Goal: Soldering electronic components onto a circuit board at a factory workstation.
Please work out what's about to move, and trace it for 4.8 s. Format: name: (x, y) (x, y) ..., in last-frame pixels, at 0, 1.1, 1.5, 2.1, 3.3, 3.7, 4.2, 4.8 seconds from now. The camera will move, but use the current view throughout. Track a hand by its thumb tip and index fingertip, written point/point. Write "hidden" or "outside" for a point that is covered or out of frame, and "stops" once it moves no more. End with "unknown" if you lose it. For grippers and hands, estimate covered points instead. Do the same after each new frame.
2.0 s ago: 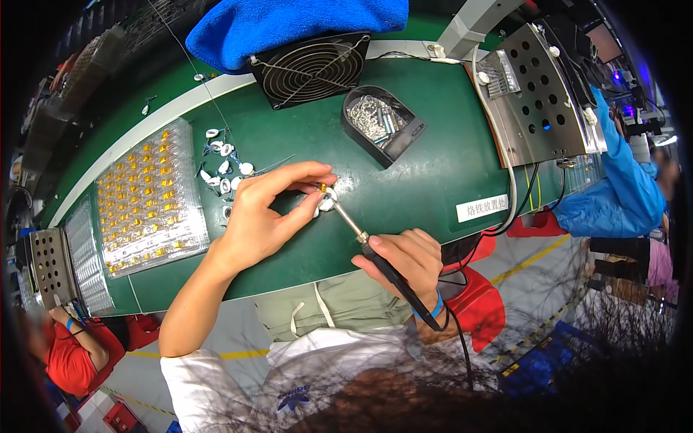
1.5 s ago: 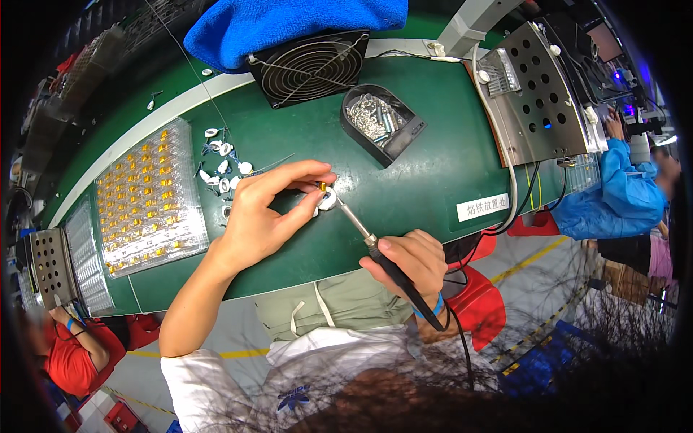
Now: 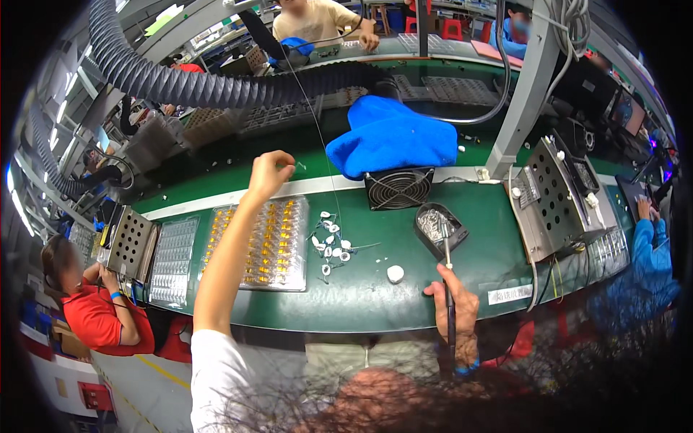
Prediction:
black-handled soldering iron: (449, 287) (418, 292) (433, 294) (435, 293) (428, 326) stops
white wired earbud assembly: (299, 166) (395, 271) (398, 275) (401, 272) (396, 279) stops
small yellow component: hidden hidden hidden (207, 268) (393, 270) stops
left hand: (290, 171)/(290, 163) (384, 294)/(389, 284) (207, 236)/(207, 227) (205, 272)/(202, 264) (386, 275)/(391, 268) stops
right hand: (434, 285)/(439, 264) (402, 299)/(399, 286) (407, 302)/(410, 289) (408, 301)/(417, 285) (413, 323)/(430, 309) stops

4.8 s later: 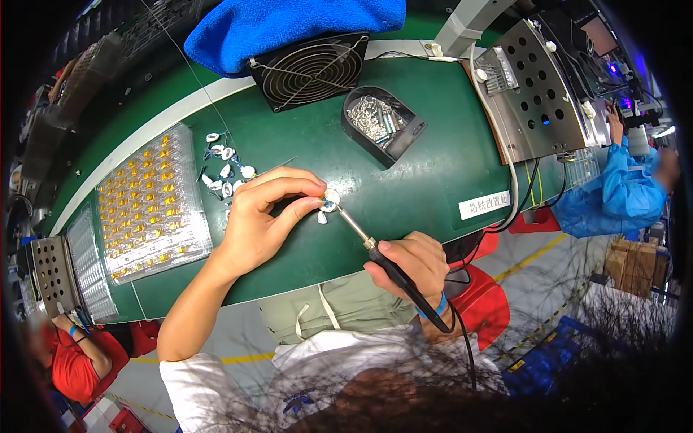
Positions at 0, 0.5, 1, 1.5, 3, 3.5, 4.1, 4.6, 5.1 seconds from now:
black-handled soldering iron: (384, 263) (384, 263) (382, 263) (382, 263) (384, 264) (384, 264) (427, 199) (428, 198) (437, 218)
white wired earbud assembly: (328, 205) (328, 205) hidden hidden (327, 205) (318, 212) (305, 220) (170, 83) (170, 83)
right hand: (364, 262)/(382, 241) (363, 262)/(381, 241) (362, 263)/(379, 242) (361, 264)/(379, 242) (361, 266)/(380, 243) (361, 265)/(381, 243) (407, 195)/(421, 165) (409, 197)/(425, 170) (418, 209)/(434, 179)

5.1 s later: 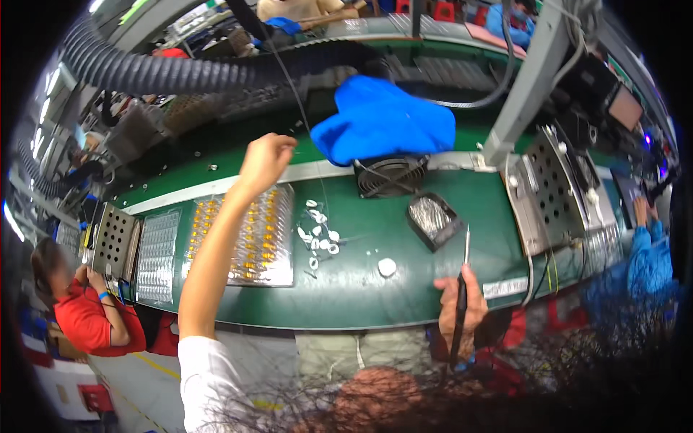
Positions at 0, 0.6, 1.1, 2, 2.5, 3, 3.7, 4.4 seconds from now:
black-handled soldering iron: (462, 292) (424, 291) (420, 285) (433, 296) (427, 319) stops
white wired earbud assembly: (295, 142) (386, 264) (392, 268) (389, 270) stops
small yellow component: hidden hidden hidden (322, 255) (383, 263) (382, 269) stops
left hand: (288, 149)/(293, 143) (379, 273)/(381, 266) (314, 280)/(313, 272) (310, 262)/(316, 255) (374, 265)/(380, 260) (372, 268)/(378, 266) (375, 270)/(380, 264) (374, 275)/(380, 266)
right hand: (449, 285)/(463, 263) (409, 286)/(412, 278) (402, 288)/(397, 279) (406, 297)/(411, 279) (407, 321)/(427, 301) stops

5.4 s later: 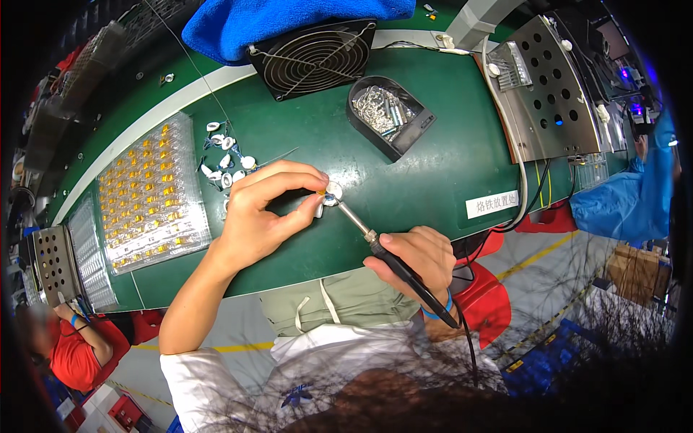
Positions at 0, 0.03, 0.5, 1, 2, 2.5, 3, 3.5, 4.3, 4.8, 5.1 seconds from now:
black-handled soldering iron: (387, 257) (386, 257) (387, 256) (393, 257) (398, 259) (385, 260) (382, 260) (387, 259) (411, 207) (422, 206) (402, 224)
white wired earbud assembly: (330, 197) (330, 197) (330, 197) (329, 199) (327, 203) (329, 199) (328, 199) hidden hidden (51, 125) (51, 125)
white wired earbud assembly: hidden hidden hidden hidden hidden hidden hidden hidden (187, 39) (207, 38) (265, 172)
right hand: (363, 260)/(384, 237) (363, 260)/(384, 237) (363, 260)/(385, 236) (368, 261)/(392, 236) (369, 267)/(395, 234) (361, 266)/(379, 240) (360, 264)/(377, 240) (362, 265)/(383, 236) (388, 208)/(404, 178) (396, 216)/(407, 189) (377, 220)/(373, 210)

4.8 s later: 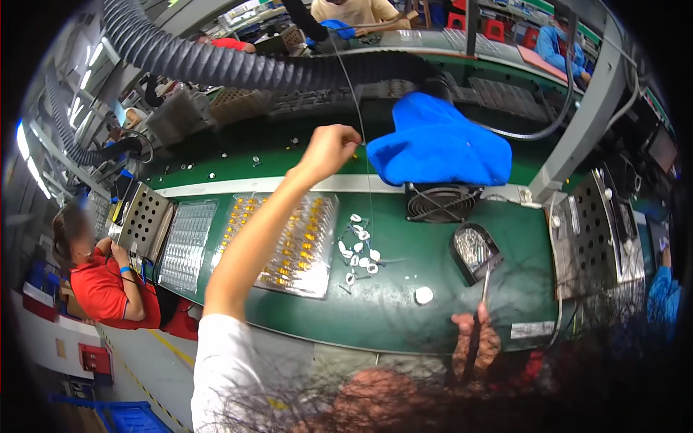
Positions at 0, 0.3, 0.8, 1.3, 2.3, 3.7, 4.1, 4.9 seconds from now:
black-handled soldering iron: (479, 322) (463, 327) (441, 319) (355, 310) (332, 300) (331, 290) (334, 289) (338, 289)
clear plastic tray lid: (279, 241) (279, 241) (279, 241) (279, 241) (279, 241) (276, 236) (272, 238) (266, 228)
white wired earbud assembly: (362, 143) (393, 263) (424, 291) (419, 294) stops
left hand: (352, 146)/(356, 140) (376, 262)/(381, 257) (405, 306)/(419, 299) (203, 254)/(199, 242) (217, 239)/(194, 214) (232, 231)/(221, 222) (231, 232)/(218, 223) (206, 232)/(208, 215)
right hand: (458, 326)/(472, 306) (446, 321)/(448, 311) (427, 318)/(425, 305) (342, 319)/(336, 300) (320, 309)/(316, 288) (329, 297)/(313, 275) (324, 291)/(315, 274) (324, 286)/(315, 273)

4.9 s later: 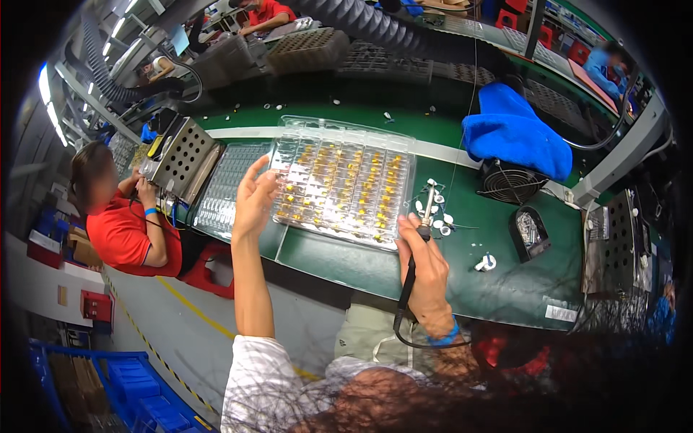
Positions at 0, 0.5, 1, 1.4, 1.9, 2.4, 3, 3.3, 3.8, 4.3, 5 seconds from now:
black-handled soldering iron: (418, 247) (416, 242) (420, 241) (424, 243) (432, 248) (428, 270) (453, 301) (452, 305) (519, 302) (510, 305) (519, 290)
clear plastic tray lid: (341, 179) (346, 160) (350, 164) (356, 165) (359, 159) (311, 177) (235, 187) (231, 186) (236, 183) stops
white wired earbud assembly: (388, 116) (388, 116) (388, 116) (388, 116) (388, 116) (388, 116) (388, 116) (388, 116) (388, 116) (436, 154) (482, 199)
left hand: (269, 174)/(270, 158) (288, 179)/(293, 161) (295, 178)/(308, 169) (306, 177)/(318, 171) (300, 176)/(319, 175) (224, 173)/(237, 165) (226, 235)/(227, 215) (232, 237)/(228, 213) (361, 126)/(355, 113) (439, 137)/(447, 127) (432, 176)/(433, 169)
right hand: (400, 243)/(401, 228) (396, 236)/(400, 221) (399, 235)/(404, 220) (403, 234)/(410, 222) (407, 233)/(417, 224) (397, 264)/(404, 256) (429, 292)/(434, 289) (433, 296)/(440, 289) (495, 296)/(509, 284) (489, 299)/(498, 288) (509, 277)/(521, 265)

